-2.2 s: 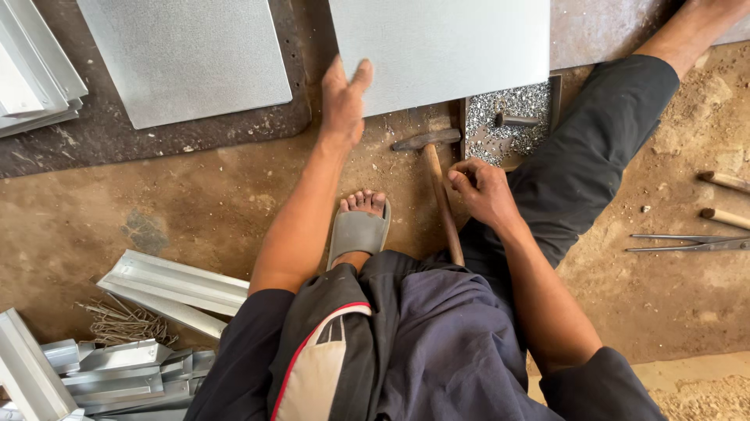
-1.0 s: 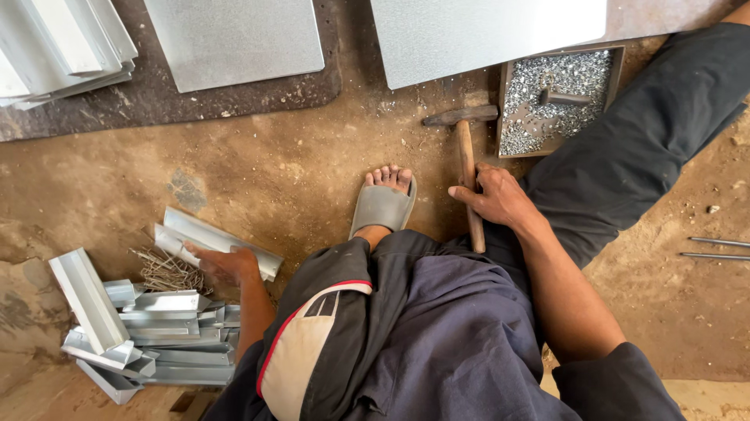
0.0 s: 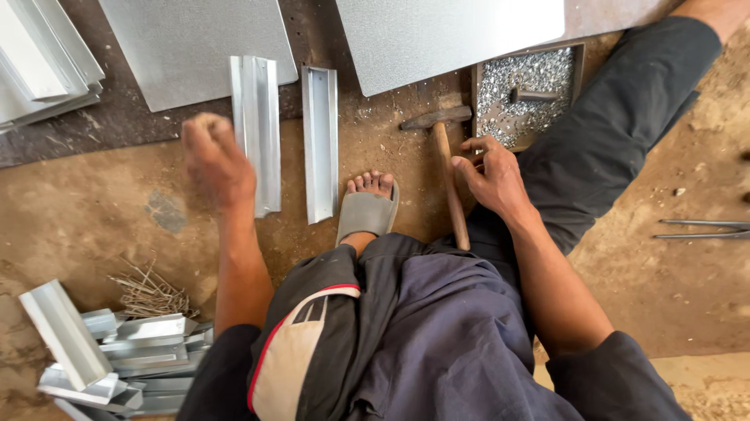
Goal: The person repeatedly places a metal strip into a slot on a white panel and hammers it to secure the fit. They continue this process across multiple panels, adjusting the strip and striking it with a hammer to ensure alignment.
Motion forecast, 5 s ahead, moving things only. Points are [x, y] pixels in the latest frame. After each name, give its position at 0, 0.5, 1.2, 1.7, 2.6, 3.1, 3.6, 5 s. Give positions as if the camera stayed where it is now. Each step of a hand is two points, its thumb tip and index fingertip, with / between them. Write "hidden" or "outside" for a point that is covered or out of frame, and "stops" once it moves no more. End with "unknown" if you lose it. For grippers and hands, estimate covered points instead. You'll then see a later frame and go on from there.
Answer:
square silver metal panel: [450, 33] [450, 33] [450, 33] outside outside outside outside [483, 9]
ridged silver metal strip: [255, 134] [208, 97] [341, 51] [433, 20] outside outside outside [421, 3]
left hand: [224, 125]/[215, 127] [241, 117]/[185, 93] unknown
right hand: [456, 162]/[467, 147] [461, 160]/[463, 154] [420, 76]/[428, 69] [445, 63]/[451, 29] [448, 47]/[446, 8] [451, 58]/[454, 77] [448, 51]/[443, 33] [490, 120]/[490, 130]

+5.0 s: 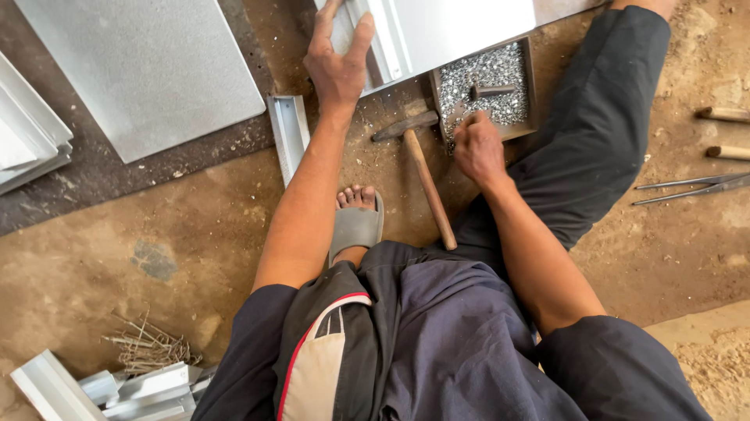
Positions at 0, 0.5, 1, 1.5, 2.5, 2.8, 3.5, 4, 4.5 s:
square silver metal panel: [434, 23] [438, 30] [441, 34] [443, 29] outside outside [444, 24] [446, 23] [436, 10]
ridged silver metal strip: [375, 26] [379, 35] [381, 40] [378, 34] outside outside [386, 43] [389, 44] [383, 30]
wooden-handled hammer: [423, 173] [423, 173] [423, 173] [423, 173] [422, 165] [449, 150] [452, 112] [460, 117] [471, 110]
left hand: [369, 22]/outside [366, 23]/[347, 2] [366, 18]/outside [363, 14]/outside [368, 15]/outside [367, 13]/outside [369, 20]/[353, 20] [369, 23]/[355, 21] [370, 18]/[348, 6]
right hand: [460, 123]/[462, 132] [415, 97]/[416, 90] [410, 82]/[407, 81] [416, 78]/[415, 86] [407, 174]/[431, 162] [448, 173]/[447, 181] [470, 139]/[472, 162] [468, 139]/[466, 149] [472, 156]/[463, 172]

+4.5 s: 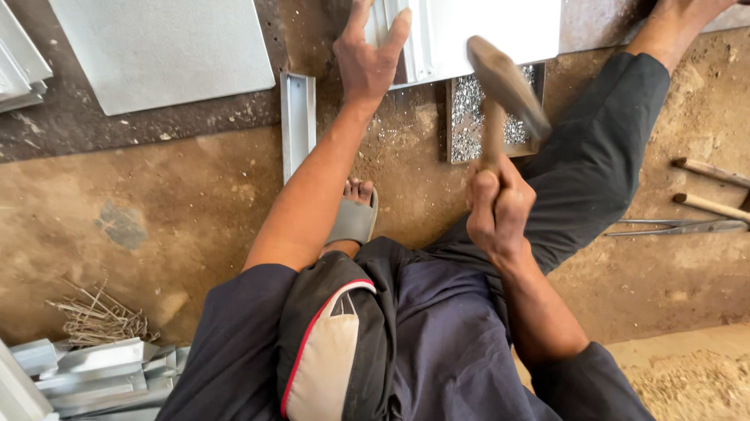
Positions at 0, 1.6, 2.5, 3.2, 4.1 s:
square silver metal panel: [469, 23] [465, 21] [469, 38] [467, 45] [475, 32]
wooden-handled hammer: [493, 131] [425, 191] [425, 191] [425, 191] [447, 135]
left hand: [403, 18]/[382, 0] [407, 6]/outside [390, 13]/outside [391, 4]/outside [392, 19]/outside
right hand: [484, 175]/[470, 188] [460, 138]/[466, 142] [404, 104]/[405, 98] [398, 92]/[399, 88] [450, 159]/[446, 178]

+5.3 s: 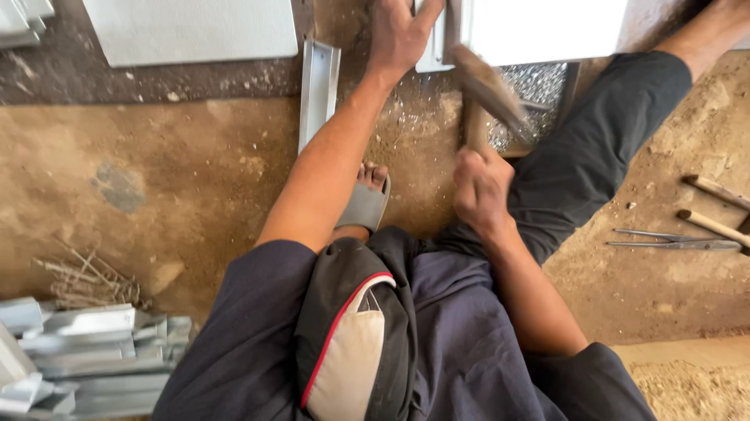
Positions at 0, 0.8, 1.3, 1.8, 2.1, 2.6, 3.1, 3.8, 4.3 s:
square silver metal panel: hidden [528, 8] [517, 46] [522, 39] outside outside outside outside [532, 19]
ridged silver metal strip: hidden [452, 7] [454, 39] [460, 28] outside outside outside outside outside
wooden-handled hammer: [476, 126] [468, 113] [450, 176] [450, 176] [450, 176] [450, 176] [450, 176] [538, 126] [515, 41]
right hand: [475, 145]/[466, 162] [486, 147]/[471, 164] [474, 154]/[481, 153] [499, 119]/[501, 129] [500, 110]/[498, 113] [457, 114]/[455, 111] [496, 43]/[505, 39] [530, 162]/[516, 180] [515, 82]/[510, 116]

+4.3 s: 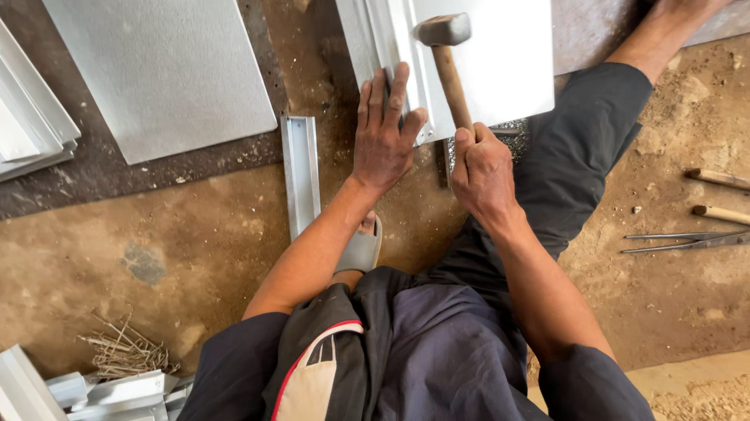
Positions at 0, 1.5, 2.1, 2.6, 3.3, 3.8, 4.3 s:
square silver metal panel: [469, 64] [466, 47] [455, 40] [457, 83] [389, 43] [393, 43] [395, 47]
ridged silver metal strip: [393, 44] [391, 49] [395, 53] [399, 86] [406, 84] [409, 83] [421, 75]
wooden-handled hammer: [452, 88] [455, 79] [484, 125] [434, 209] stops
left hand: [409, 118]/[416, 113] [406, 13]/outside outside [385, 97]/[390, 47] [408, 111]/[402, 85] [381, 108]/[393, 106] [364, 101]/[388, 98]
right hand: [459, 122]/[467, 151] [455, 117]/[462, 140] [480, 167]/[479, 196] [451, 189]/[462, 181] [469, 152]/[475, 167] [425, 138]/[425, 131] [415, 103]/[409, 107]

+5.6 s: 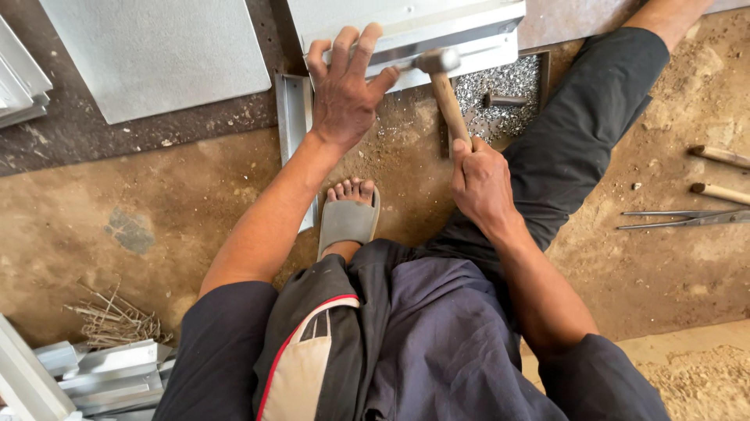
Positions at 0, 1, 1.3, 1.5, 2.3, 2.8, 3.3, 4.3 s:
square silver metal panel: [404, 12] outside outside [402, 4] outside [312, 21] [334, 21] [333, 22]
ridged silver metal strip: [416, 49] [416, 48] [415, 44] [416, 47] [416, 48] outside [419, 12] [433, 27]
wooden-handled hammer: [450, 111] [485, 109] [470, 99] [663, 240] [436, 179] stops
left hand: [378, 73]/[395, 75] [377, 72]/[392, 74] [377, 77]/[392, 76] [376, 76]/[390, 77] [374, 60]/[378, 25] [449, 45]/[421, 14] [411, 51]/[431, 44] [425, 73]/[432, 31]
right hand: [458, 149]/[462, 167] [486, 163]/[472, 179] [475, 137]/[474, 163] [526, 180]/[505, 189] [467, 141]/[474, 144] [464, 119]/[475, 139] [464, 119]/[464, 116] [438, 74]/[435, 71]

